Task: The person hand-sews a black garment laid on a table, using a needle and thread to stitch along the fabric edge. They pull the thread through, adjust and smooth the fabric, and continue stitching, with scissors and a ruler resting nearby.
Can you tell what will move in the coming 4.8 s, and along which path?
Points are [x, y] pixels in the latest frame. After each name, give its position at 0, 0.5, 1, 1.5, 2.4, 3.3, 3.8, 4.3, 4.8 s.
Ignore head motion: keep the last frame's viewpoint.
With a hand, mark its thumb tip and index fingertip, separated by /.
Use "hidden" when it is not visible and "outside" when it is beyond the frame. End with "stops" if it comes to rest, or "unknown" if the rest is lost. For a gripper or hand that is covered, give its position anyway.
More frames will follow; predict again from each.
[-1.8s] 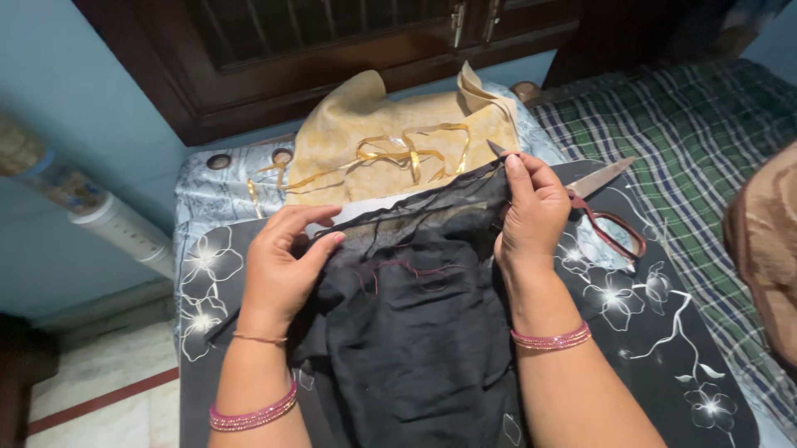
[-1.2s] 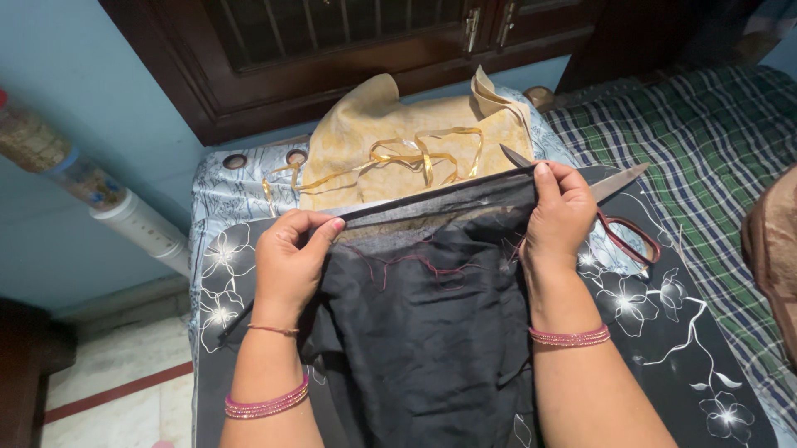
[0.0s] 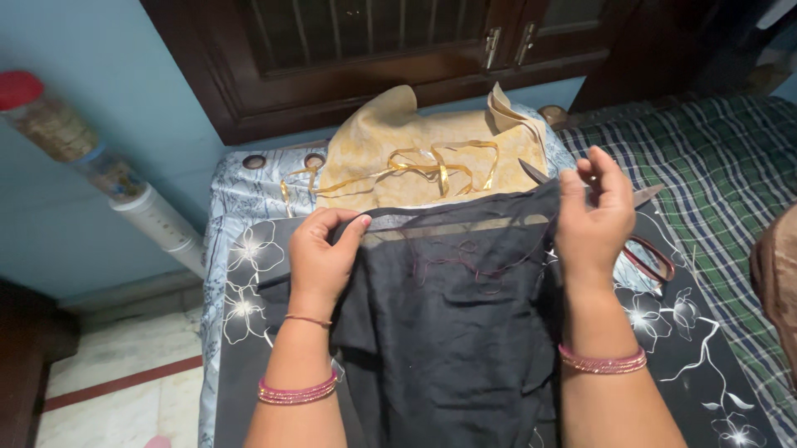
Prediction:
black garment: [446, 321] [440, 325] [484, 296] [526, 303] [525, 311] [529, 297] [517, 303] stops
left hand: [365, 221]/[357, 220] [368, 221]/[359, 218] [400, 230]/[390, 227] [401, 235]/[394, 230] [376, 253]/[365, 249] [370, 237]/[360, 227] [348, 225]/[341, 204] [330, 226]/[332, 218] [342, 226]/[336, 202]
right hand: [568, 172]/[586, 151] [455, 302]/[456, 263] [510, 257]/[513, 228] [410, 199]/[404, 189] [421, 209]/[418, 206] [446, 194]/[445, 192] [454, 193]/[454, 188] [445, 197]/[443, 193] [449, 197]/[447, 192]

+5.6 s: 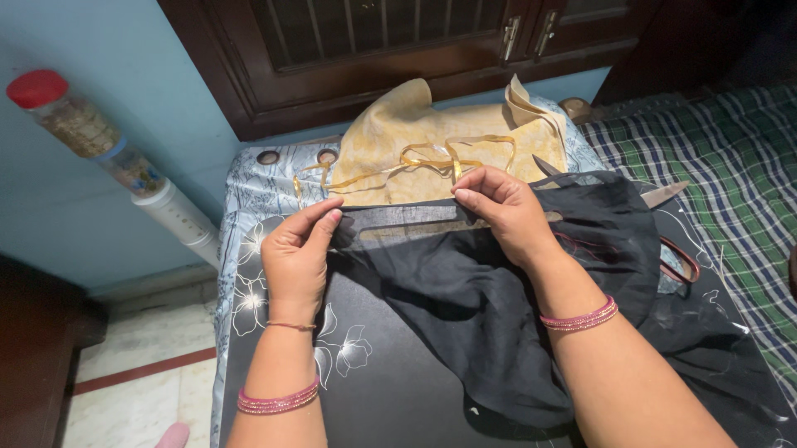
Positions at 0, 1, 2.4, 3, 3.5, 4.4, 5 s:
left hand: [336, 216]/[337, 202] [354, 231]/[350, 211] [407, 254]/[404, 247] [385, 250]/[393, 250] [417, 252]/[405, 230] [395, 245]/[385, 249] [388, 246]/[378, 247]
right hand: [461, 195]/[458, 191] [465, 195]/[464, 191] [447, 219]/[443, 215] [431, 224]/[426, 219] [429, 229]/[424, 225] [434, 219]/[427, 213] [432, 226]/[422, 219]

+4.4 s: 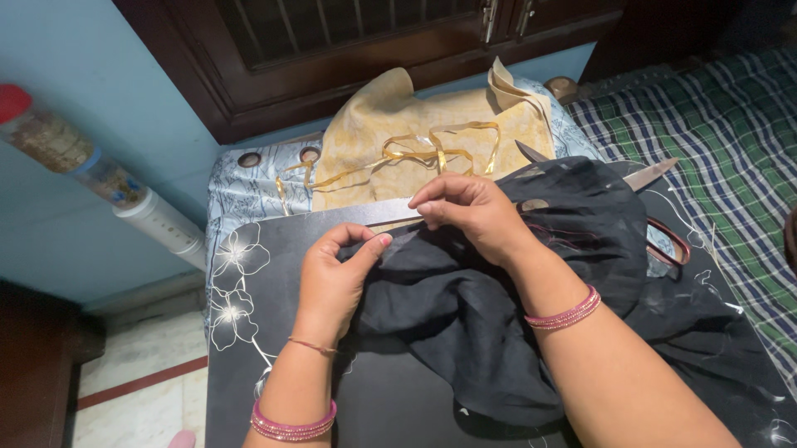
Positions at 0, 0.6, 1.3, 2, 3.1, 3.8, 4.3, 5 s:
sewing needle with red thread: hidden [411, 217] [394, 232] [397, 227] [395, 228] [395, 230] [391, 232] [388, 229]
left hand: [386, 241]/[377, 246] [379, 242]/[369, 244] [382, 238]/[371, 242] [372, 232]/[362, 211] [378, 233]/[370, 209] [379, 233]/[372, 208] [383, 236]/[372, 208] [384, 237]/[372, 207]
right hand: [423, 212]/[416, 207] [422, 219]/[411, 212] [410, 234]/[401, 227] [414, 231]/[406, 222] [409, 229]/[400, 223] [406, 232]/[405, 225] [402, 234]/[401, 227] [400, 233]/[393, 225]

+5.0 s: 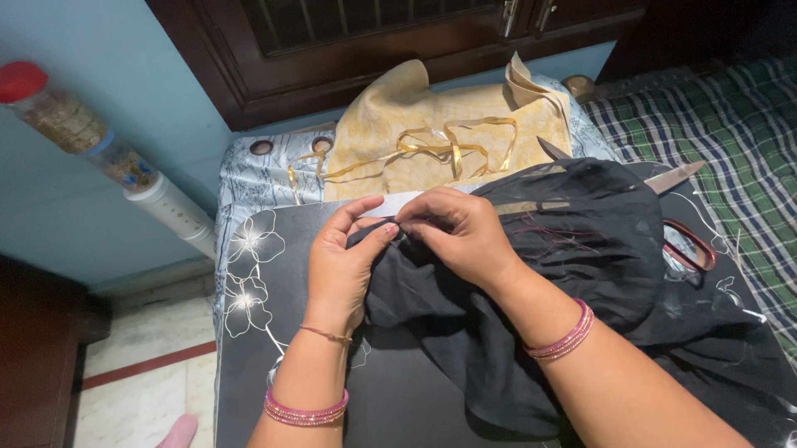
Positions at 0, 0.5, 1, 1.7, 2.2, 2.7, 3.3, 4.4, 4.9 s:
black garment: [527, 296] [529, 295] [529, 290] [537, 279] [538, 277] [537, 275] [549, 285] [540, 278] [541, 288]
sewing needle with red thread: [397, 223] [392, 221] [451, 172] hidden hidden hidden [403, 239] hidden [443, 162]
left hand: [394, 230]/[382, 200] [393, 230]/[386, 202] [389, 224]/[395, 209] [387, 229]/[398, 229] [385, 228]/[395, 230] [383, 227]/[392, 230] [394, 229]/[402, 230] [392, 225]/[398, 218] [401, 224]/[394, 192]
right hand: [410, 227]/[403, 219] [409, 231]/[402, 223] [494, 151]/[493, 139] outside unknown

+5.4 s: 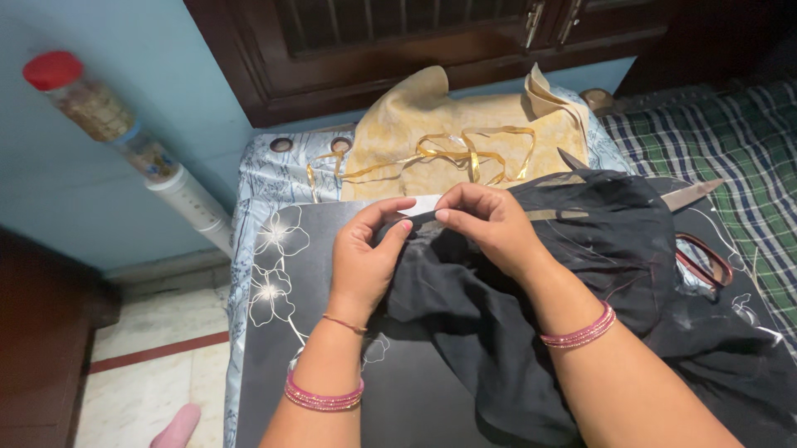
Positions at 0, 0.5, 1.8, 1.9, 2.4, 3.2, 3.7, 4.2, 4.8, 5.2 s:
sewing needle with red thread: [436, 212] [438, 215] [426, 220] [424, 222] [435, 218] [422, 225] stops
left hand: [410, 226]/[410, 204] [420, 236]/[424, 220] [420, 248]/[425, 240] [421, 246]/[425, 240] [413, 236]/[425, 233] [406, 233]/[418, 231] stops
right hand: [443, 218]/[441, 216] [445, 220]/[445, 220] [433, 225]/[424, 215] [432, 225]/[422, 216] [448, 213]/[438, 192] [437, 227]/[428, 220] [437, 231]/[428, 222] [438, 230]/[431, 223] [443, 223]/[428, 216] [443, 231]/[423, 217]

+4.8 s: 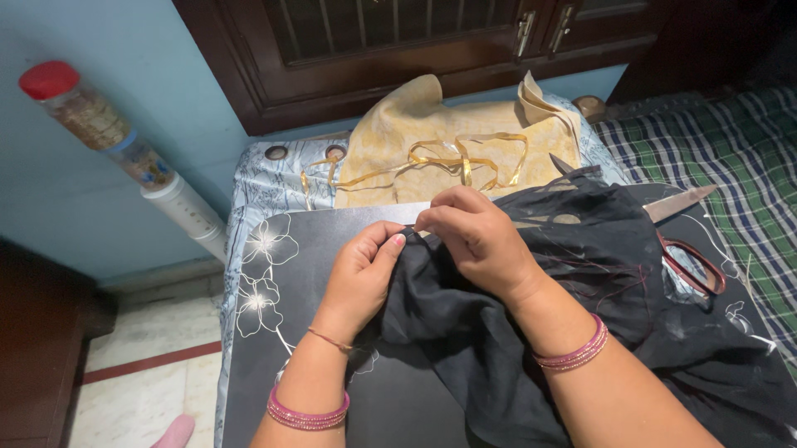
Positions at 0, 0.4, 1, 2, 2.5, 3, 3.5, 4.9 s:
black garment: [548, 309] [549, 313] [548, 311] [546, 310] [543, 310] [532, 300] [520, 303] [518, 306]
sewing needle with red thread: [415, 229] [413, 230] [415, 234] [407, 235] [383, 251] hidden hidden [499, 197]
left hand: [402, 237]/[415, 238] [401, 239]/[414, 239] [401, 239]/[416, 239] [404, 243]/[413, 240] [401, 240]/[407, 231] [382, 219]/[379, 209] [368, 218]/[364, 211] [388, 223]/[386, 212]
right hand: [437, 229]/[423, 222] [437, 237]/[418, 223] [428, 237]/[423, 231] [417, 241]/[415, 232] [394, 262]/[389, 255] [745, 243]/outside outside [546, 208]/[541, 213]

